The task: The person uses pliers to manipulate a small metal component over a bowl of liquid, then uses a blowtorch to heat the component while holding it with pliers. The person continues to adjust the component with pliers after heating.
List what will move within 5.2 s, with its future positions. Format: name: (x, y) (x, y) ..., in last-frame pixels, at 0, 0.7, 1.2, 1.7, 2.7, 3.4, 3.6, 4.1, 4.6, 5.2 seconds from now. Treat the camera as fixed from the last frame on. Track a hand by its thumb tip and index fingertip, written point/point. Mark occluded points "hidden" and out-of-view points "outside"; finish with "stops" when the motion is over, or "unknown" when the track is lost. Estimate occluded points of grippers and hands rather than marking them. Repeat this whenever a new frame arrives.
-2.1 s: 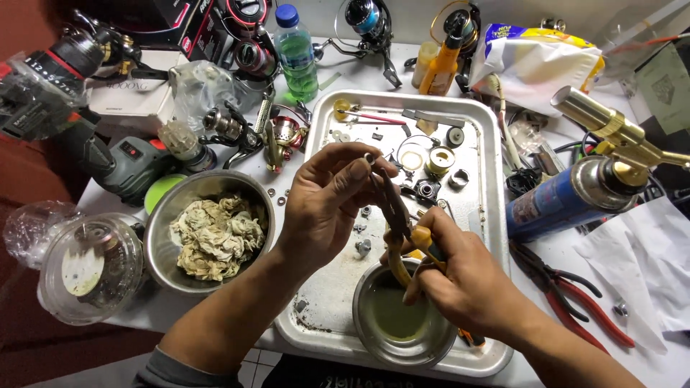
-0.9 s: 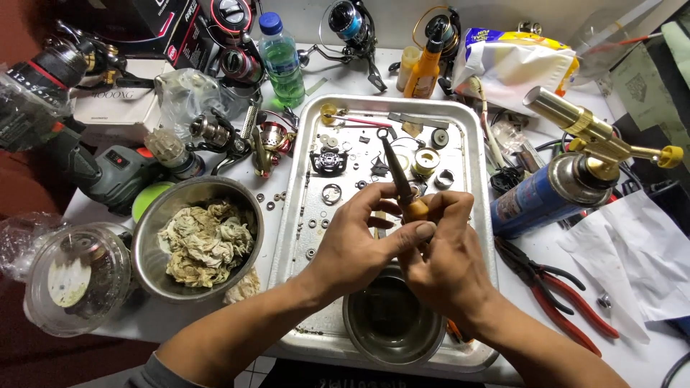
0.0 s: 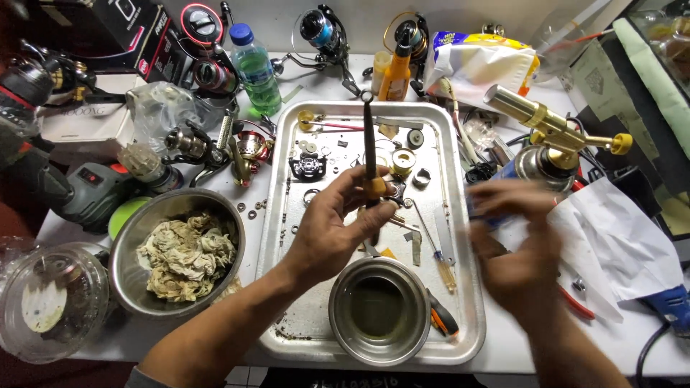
yellow-handled needle-nose pliers: (373, 183) (353, 175) (349, 175) (351, 174) (371, 157) (376, 158) stops
small metal ring: (367, 97) (366, 94) (361, 94) (365, 92) (398, 71) (407, 73) (409, 74) (405, 72) (398, 73) (405, 71)
brass blowtorch on blue gas canister: (536, 168) (534, 175) (532, 173) (529, 173) (520, 177) (534, 174) (534, 174) (519, 176) (519, 175) (529, 173)
left hand: (394, 214)/(388, 173) (362, 192)/(371, 180) (358, 192)/(365, 179) (362, 192)/(363, 182) (384, 174)/(379, 165) (387, 175)/(385, 169) (389, 175)/(385, 170) (385, 173)/(382, 164) (383, 178)/(381, 175) (389, 175)/(384, 163)
right hand: (463, 218)/(488, 208) (641, 124)/(599, 156) (642, 126)/(599, 152) (544, 165)/(579, 122) (528, 133)/(539, 155) (636, 135)/(554, 117) (636, 139)/(550, 116) (530, 133)/(538, 149) (524, 134)/(539, 145) (645, 149)/(584, 136)

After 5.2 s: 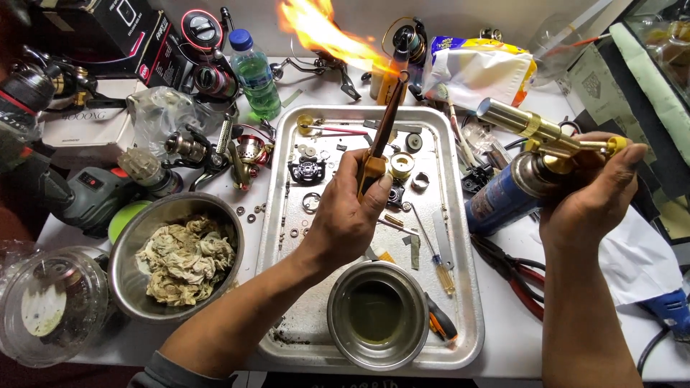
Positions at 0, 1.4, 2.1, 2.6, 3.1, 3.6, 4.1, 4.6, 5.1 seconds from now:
yellow-handled needle-nose pliers: (375, 162) (381, 159) (381, 160) (380, 159) (380, 159) (387, 156) stops
small metal ring: (403, 77) (419, 78) (420, 79) (417, 79) (417, 75) (418, 76) (416, 71) (417, 73) (424, 80)
left hand: (387, 180)/(383, 167) (397, 179)/(385, 158) (398, 179)/(387, 156) (397, 178)/(388, 158) (396, 176)/(385, 156) (394, 176)/(403, 165) (373, 165)/(413, 176) (369, 160)/(412, 184) (372, 164)/(415, 188)
right hand: (642, 154)/(582, 141) (640, 156)/(599, 143) (646, 159)/(598, 144) (643, 151)/(596, 138) (642, 154)/(605, 147) (643, 156)/(596, 142) (642, 156)/(601, 141) (645, 152)/(591, 141) (643, 155)/(586, 140)

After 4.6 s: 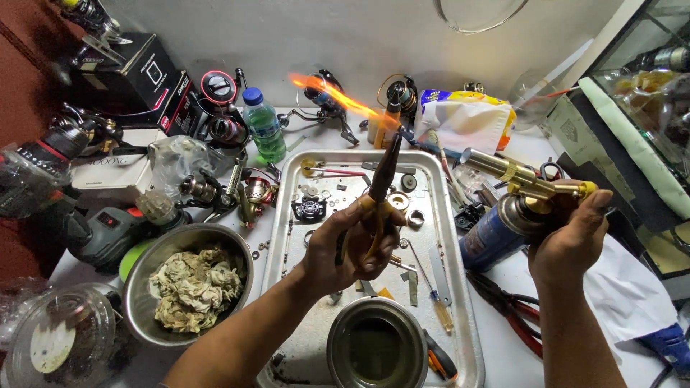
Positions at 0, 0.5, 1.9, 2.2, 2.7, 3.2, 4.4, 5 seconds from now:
small metal ring: (401, 129) (407, 135) (417, 137) stops

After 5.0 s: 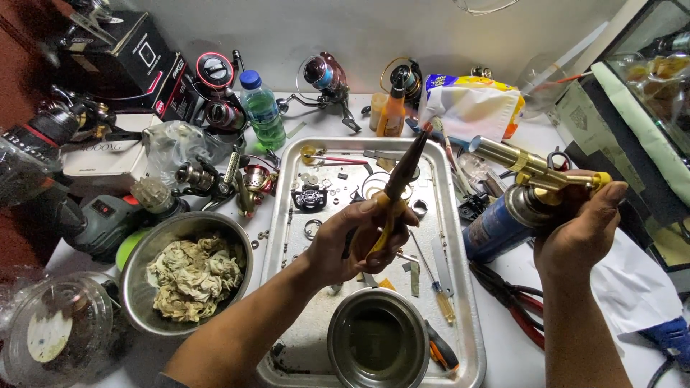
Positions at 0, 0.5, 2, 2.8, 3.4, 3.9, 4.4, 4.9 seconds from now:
yellow-handled needle-nose pliers: (391, 196) (392, 197) (391, 197) (391, 196) (384, 185) stops
left hand: (373, 203)/(414, 223) (372, 204)/(415, 223) (372, 203)/(414, 227) (373, 203)/(414, 222) (398, 213)/(380, 188) (399, 212)/(366, 186) stops

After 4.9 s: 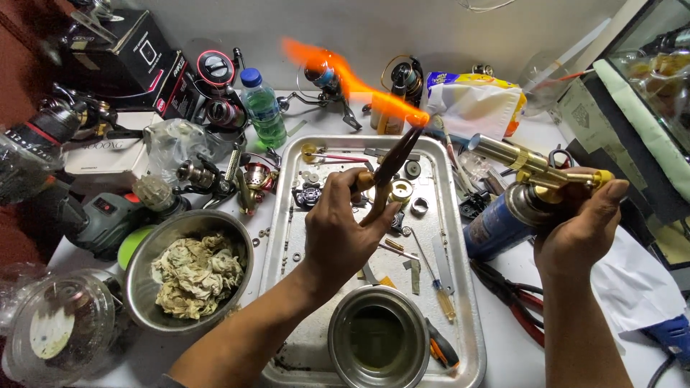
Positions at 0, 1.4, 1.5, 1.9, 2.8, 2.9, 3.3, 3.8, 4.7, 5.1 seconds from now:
yellow-handled needle-nose pliers: (381, 179) (388, 190) (389, 190) (387, 189) (343, 223) (337, 226) (330, 227) (334, 236) (339, 247) (343, 245)
small metal ring: (423, 121) (425, 113) (426, 114) (421, 111) (375, 153) (365, 159) (357, 165) (368, 174) (381, 189) (387, 193)
left hand: (397, 204)/(364, 179) (396, 219)/(397, 197) (396, 219)/(401, 197) (394, 216)/(400, 193) (361, 252)/(347, 225) (354, 257)/(341, 229) (343, 256)/(336, 231) (346, 262)/(340, 235) (342, 275)/(352, 247) (349, 278)/(348, 248)
right hand: (623, 188)/(572, 171) (614, 187)/(592, 166) (617, 188)/(593, 166) (616, 187)/(590, 179) outside/(681, 170) (655, 207)/(646, 200) (526, 322)/(542, 292) (510, 323)/(527, 299) (523, 338)/(545, 301) (538, 342)/(562, 328)

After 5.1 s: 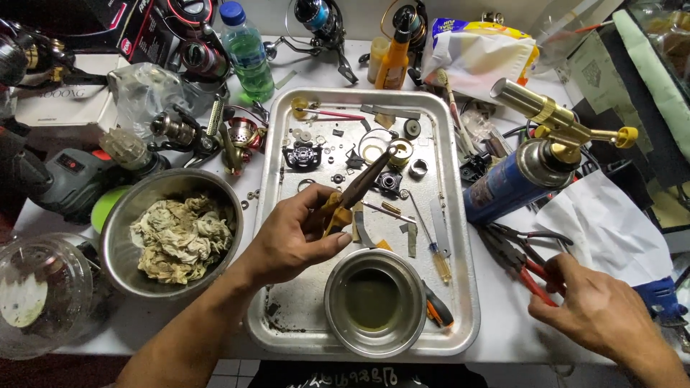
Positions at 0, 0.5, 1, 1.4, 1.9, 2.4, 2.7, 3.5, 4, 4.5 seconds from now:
yellow-handled needle-nose pliers: (342, 207) (350, 207) (348, 212) (348, 212) (346, 210) (350, 212) (349, 213) (348, 215) (348, 219) (343, 219)
small metal ring: (391, 150) (405, 168) (408, 172) (406, 172) (404, 170) (406, 174) (404, 175) (403, 177) (436, 180) (405, 181)
red-handled combination pliers: (523, 266) (532, 263) (432, 213) (422, 207) (416, 204) (421, 203) (417, 202) (416, 206) (425, 209) (420, 212)
left hand: (349, 242)/(347, 211) (353, 228)/(336, 201) (356, 237)/(329, 199) (354, 236)/(326, 195) (349, 227)/(327, 196) (352, 248)/(326, 195) (353, 245)/(327, 197) (350, 231)/(329, 206) (340, 250)/(328, 206) (335, 234)/(325, 212)
right hand: (532, 303)/(556, 290) (536, 315)/(492, 277) (470, 271)/(431, 235) (467, 269)/(430, 243) (464, 266)/(424, 234) (464, 264)/(429, 230) (462, 263)/(432, 234) (463, 263)/(430, 235) (484, 274)/(436, 253) (458, 267)/(418, 240)

